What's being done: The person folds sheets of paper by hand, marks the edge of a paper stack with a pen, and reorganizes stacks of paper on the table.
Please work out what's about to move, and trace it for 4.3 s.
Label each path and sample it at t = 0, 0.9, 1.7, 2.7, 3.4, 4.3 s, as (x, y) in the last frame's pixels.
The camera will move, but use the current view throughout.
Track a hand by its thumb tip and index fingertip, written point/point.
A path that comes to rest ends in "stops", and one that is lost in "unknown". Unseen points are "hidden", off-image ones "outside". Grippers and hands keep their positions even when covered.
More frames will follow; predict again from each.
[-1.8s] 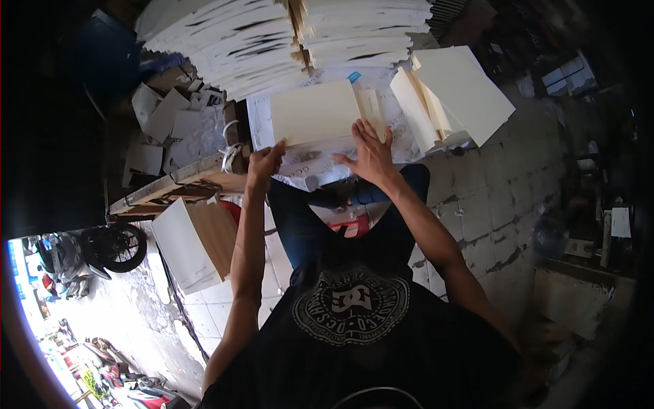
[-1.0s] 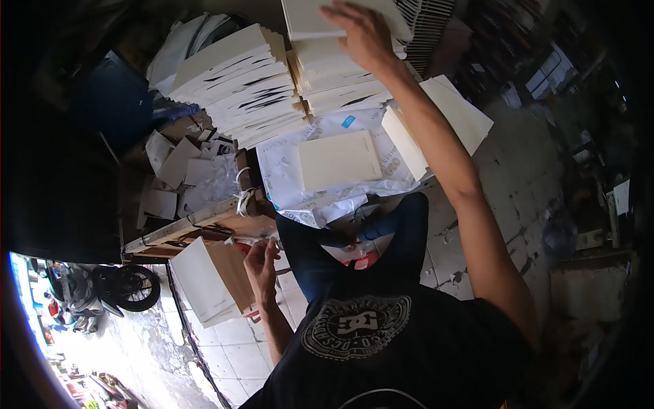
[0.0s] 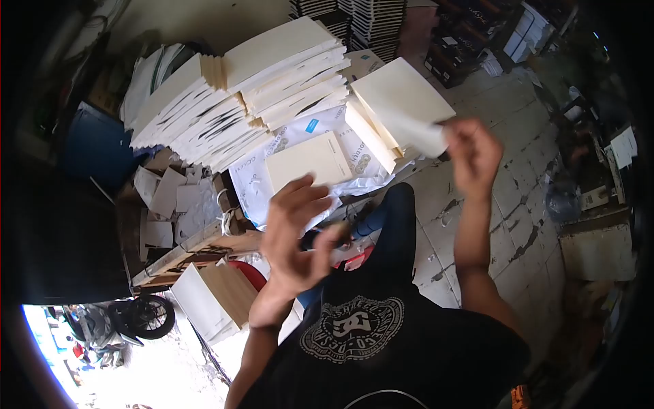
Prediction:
folded cream paper sheet: (417, 133) (318, 238) (315, 161) (302, 166) (304, 166) (295, 161)
left hand: (341, 220)/(328, 200) (295, 221)/(288, 217) (280, 210)/(273, 207) (279, 208)/(274, 207) (279, 201)/(276, 208) (274, 199)/(272, 205)
right hand: (447, 133)/(442, 129) (338, 215)/(338, 214) (349, 164)/(352, 162) (332, 165)/(336, 164) (333, 167)/(340, 165) (328, 158)/(337, 158)

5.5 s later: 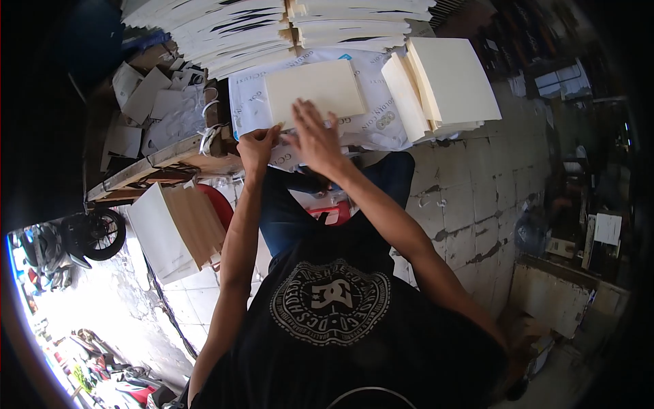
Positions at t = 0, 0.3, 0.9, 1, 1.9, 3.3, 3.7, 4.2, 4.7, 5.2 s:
cream book block: (314, 96) (314, 96) (272, 88) (272, 94) (288, 108) stops
folded cream paper sheet: (315, 94) (313, 93) (271, 89) (271, 95) hidden hidden hidden hidden hidden hidden
folded cream paper sheet: (455, 81) (455, 81) (455, 81) (455, 81) (455, 81) (455, 81) (455, 81) (455, 81) (455, 81) (504, 91)
left hand: (278, 126)/(273, 133) (278, 126)/(272, 133) (259, 133)/(260, 133) (255, 133)/(257, 130) (277, 123)/(265, 113) (329, 118)/(307, 98) (333, 118)/(310, 99) (332, 116)/(312, 97) (356, 132)/(348, 114) (331, 189)/(320, 163)
right hand: (287, 137)/(296, 107) (334, 136)/(357, 106) (293, 96)/(296, 93) (304, 85)/(319, 70) (487, 106)/(501, 111) (345, 123)/(345, 121) (345, 127)/(347, 111) (366, 117)/(374, 114) (490, 117)/(516, 119) (540, 131)/(532, 133)

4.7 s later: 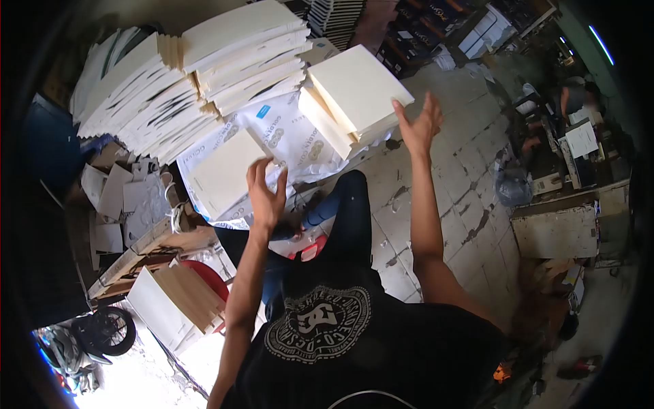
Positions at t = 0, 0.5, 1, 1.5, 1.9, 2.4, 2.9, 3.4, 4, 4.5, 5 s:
folded cream paper sheet: (361, 87) (389, 76) (296, 245) (275, 232) (326, 170) (230, 166) stops
left hand: (283, 172)/(271, 160) (262, 226)/(246, 208) (303, 218)/(296, 203) (295, 226)/(291, 216) (138, 211)/(134, 210) (202, 206)/(210, 211) (209, 197)/(206, 211) (210, 198)/(207, 212) (211, 198)/(208, 212) (212, 199)/(208, 211) (210, 204)/(207, 214)
right hand: (399, 105)/(425, 93) (437, 91)/(432, 98) (314, 212)/(308, 208) (304, 217)/(301, 212) (389, 176)/(383, 165) (274, 167)/(276, 167) (261, 157)/(269, 154) (262, 161)/(268, 156) (262, 161)/(269, 155) (269, 172)/(261, 160) (270, 177)/(261, 162)

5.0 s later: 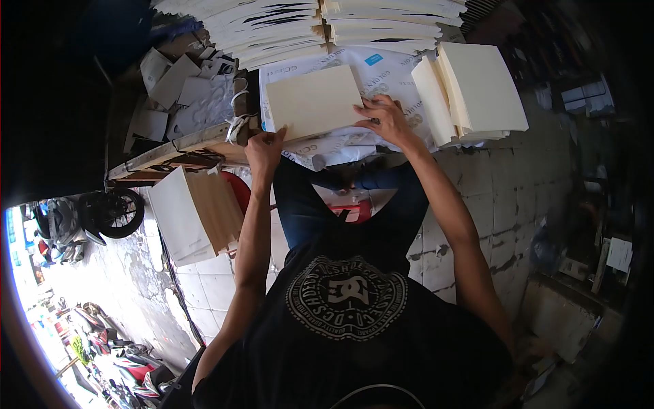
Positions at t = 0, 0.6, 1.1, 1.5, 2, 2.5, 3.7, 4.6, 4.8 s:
cream book block: (316, 104) (316, 104) (316, 104) (316, 104) (316, 104) (316, 104) (308, 100) outside outside
folded cream paper sheet: (316, 102) (315, 104) (315, 104) (314, 104) (315, 104) (316, 102) (301, 99) outside outside
left hand: (284, 129)/(275, 137) (285, 138)/(279, 145) (284, 137)/(277, 147) (282, 148)/(272, 141) (280, 146)/(276, 141) (277, 139)/(273, 143) (274, 176)/(286, 174) (284, 182)/(286, 180) (289, 172)/(287, 161)
right hand: (358, 127)/(355, 108) (358, 127)/(356, 108) (358, 127)/(355, 108) (358, 127)/(355, 108) (359, 127)/(355, 107) (354, 134)/(355, 104) (341, 104)/(322, 84) outside outside

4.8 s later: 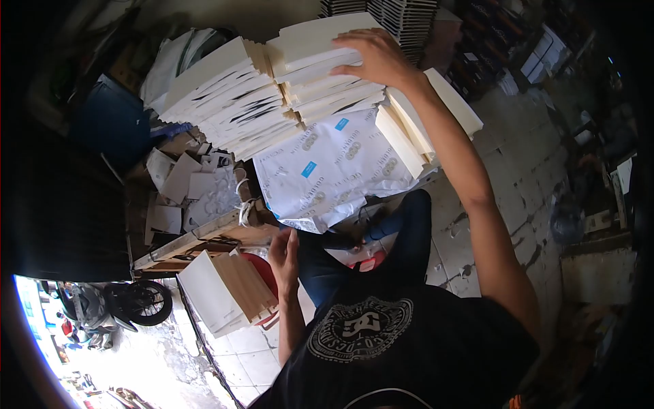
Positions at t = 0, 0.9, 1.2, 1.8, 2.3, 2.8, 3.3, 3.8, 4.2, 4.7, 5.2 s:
cream book block: (327, 39) (316, 28) stops
folded cream paper sheet: (327, 35) (316, 25) stops
bundle of cream book blocks: (221, 292) (221, 292) (221, 292) (221, 292) (221, 292) (221, 292) (223, 299) (237, 313) (258, 317) (292, 156) (306, 156)
left hand: (295, 235)/(292, 228) (297, 91)/(314, 84) (291, 84)/(310, 82) (290, 79)/(307, 84) (323, 150)/(326, 143) (209, 331)/(220, 337) (219, 325)/(227, 313) (223, 340)/(231, 328) (256, 347)/(250, 338) (281, 198)/(274, 180) (289, 187)/(279, 173)
right hand: (335, 68)/(338, 36) (355, 25)/(364, 15) (352, 26)/(362, 17) (342, 22)/(349, 19) (349, 19)/(355, 18) (201, 250)/(196, 233) (209, 281)/(212, 266) (235, 297)/(241, 279) (260, 295)/(250, 276) (346, 171)/(333, 120) (357, 146)/(349, 133)

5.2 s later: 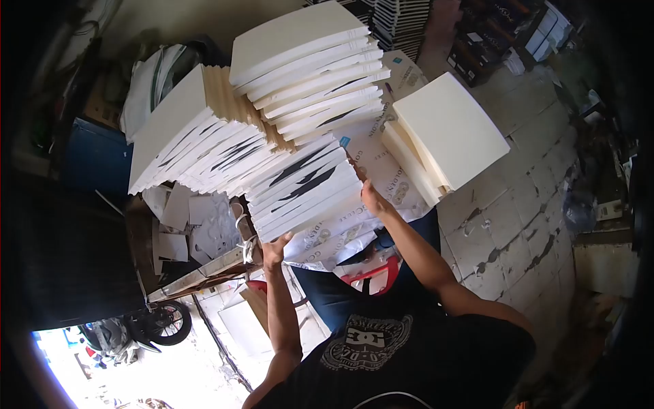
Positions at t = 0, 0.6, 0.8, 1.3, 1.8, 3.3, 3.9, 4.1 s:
purple pen: hidden hidden hidden hidden hidden (346, 143) (352, 165) (380, 214)
left hand: (290, 234)/(277, 215) (288, 235)/(274, 217) (270, 247)/(240, 210) (320, 226)/(285, 165) (317, 217)/(284, 158) (319, 218)/(282, 166) stops
right hand: (362, 184)/(351, 159) (363, 177)/(347, 155) (359, 170)/(344, 147) (447, 129)/(448, 113) (387, 98)/(400, 96) (335, 148)/(335, 144) (341, 171)/(343, 169) (370, 223)/(373, 219)

